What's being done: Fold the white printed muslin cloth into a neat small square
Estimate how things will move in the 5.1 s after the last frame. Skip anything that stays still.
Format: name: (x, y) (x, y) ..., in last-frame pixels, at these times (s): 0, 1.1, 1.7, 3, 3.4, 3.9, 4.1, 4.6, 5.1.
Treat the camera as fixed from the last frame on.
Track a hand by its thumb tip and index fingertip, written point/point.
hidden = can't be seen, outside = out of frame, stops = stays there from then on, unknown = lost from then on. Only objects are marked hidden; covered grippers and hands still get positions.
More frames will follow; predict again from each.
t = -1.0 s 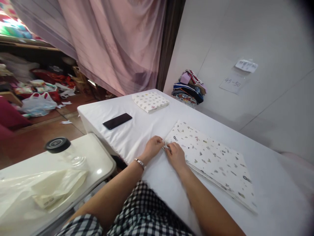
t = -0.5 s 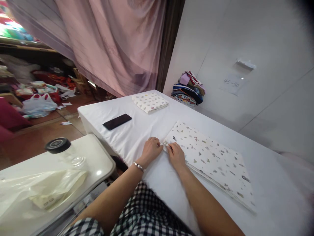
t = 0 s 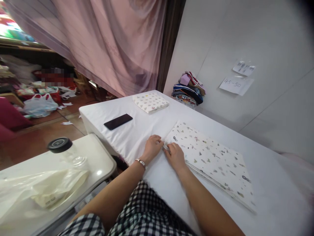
white muslin cloth with small mixed prints: (210, 159) (208, 158) (209, 159) (204, 156) (207, 157) (206, 157) (206, 157) (207, 156) (205, 154)
left hand: (162, 142)/(162, 145) (163, 146)/(162, 144) (165, 145)/(162, 142) (164, 143)/(161, 143) (164, 142)/(161, 143) (164, 142)/(161, 143) (163, 142)/(161, 143) (162, 143)/(161, 142) (174, 143)/(176, 139)
right hand: (165, 149)/(166, 148) (170, 146)/(169, 146) (169, 147)/(167, 146) (194, 171)/(190, 166) (179, 157)/(176, 157) (173, 152)/(172, 155) (170, 154)/(171, 155) (170, 153)/(170, 155) (172, 157)/(171, 155)

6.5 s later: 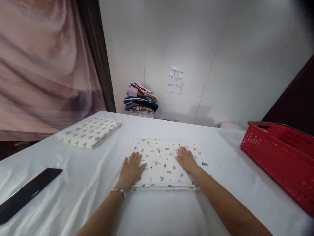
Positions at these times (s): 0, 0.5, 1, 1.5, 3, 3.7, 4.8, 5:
left hand: (144, 165)/(142, 156) (154, 151)/(150, 144) (151, 147)/(148, 141) (148, 145)/(143, 140) (148, 145)/(144, 139) (143, 168)/(140, 157) (160, 187)/(162, 183) (160, 188)/(162, 183)
right hand: (176, 158)/(177, 150) (178, 158)/(180, 151) (186, 147)/(189, 143) unknown

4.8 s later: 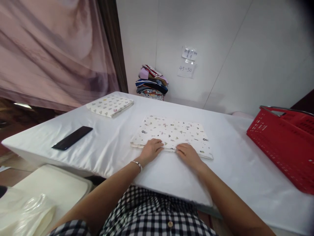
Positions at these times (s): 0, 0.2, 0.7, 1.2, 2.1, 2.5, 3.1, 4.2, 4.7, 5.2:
left hand: (163, 148)/(164, 146) (163, 149)/(165, 146) (164, 148)/(164, 147) (164, 145)/(163, 147) (163, 148)/(163, 147) (162, 148)/(162, 150) (162, 150)/(162, 152) (151, 140)/(151, 134) stops
right hand: (177, 150)/(174, 150) (177, 150)/(174, 149) (178, 149)/(175, 149) (176, 150)/(174, 147) (173, 149)/(170, 149) (173, 151)/(169, 151) (165, 153)/(163, 144) (186, 159)/(184, 149) (210, 152)/(212, 158) (210, 150)/(212, 153)

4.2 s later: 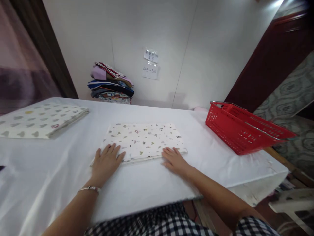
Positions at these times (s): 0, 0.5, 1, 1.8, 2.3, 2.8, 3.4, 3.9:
left hand: (122, 155)/(121, 147) (122, 154)/(120, 147) (123, 154)/(120, 147) (122, 154)/(119, 148) (122, 155)/(120, 149) (108, 155)/(108, 149) (103, 151)/(97, 149) (106, 148)/(102, 152)
right hand: (165, 163)/(161, 153) (185, 148)/(187, 152) (184, 147)/(186, 148) (184, 150)/(186, 151) (185, 151)/(186, 150) (180, 147)/(179, 141) (159, 147)/(158, 140) (146, 143)/(146, 138)

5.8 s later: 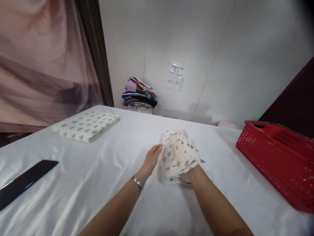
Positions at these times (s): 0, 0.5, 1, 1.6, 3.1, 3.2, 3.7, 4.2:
white muslin cloth with small mixed prints: (180, 156) (166, 158) (163, 163) (163, 159) (161, 168) stops
left hand: (162, 147)/(164, 147) (125, 145)/(136, 148) (143, 139)/(140, 133) (141, 132)/(140, 131) (117, 201)/(127, 191) (121, 194)/(126, 181) (128, 164)/(124, 166) (128, 162)/(126, 165)

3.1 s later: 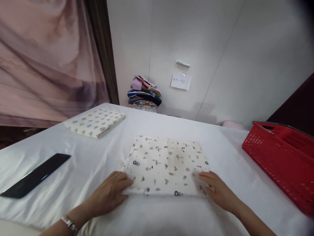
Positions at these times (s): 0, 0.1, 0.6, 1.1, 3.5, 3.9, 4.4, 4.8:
white muslin cloth with small mixed prints: (166, 165) (166, 165) (165, 166) (167, 167) (193, 165) (192, 165) (190, 167) (190, 168)
left hand: (124, 194)/(134, 185) (128, 188)/(133, 176) (134, 160)/(130, 162) (135, 158)/(132, 161) (205, 170)/(200, 155) (206, 174)/(202, 162) (187, 164)/(188, 161) (184, 162)/(183, 154)
right hand: (208, 187)/(197, 179) (193, 178)/(186, 167) (163, 159)/(163, 152) (163, 161)/(163, 153) unknown

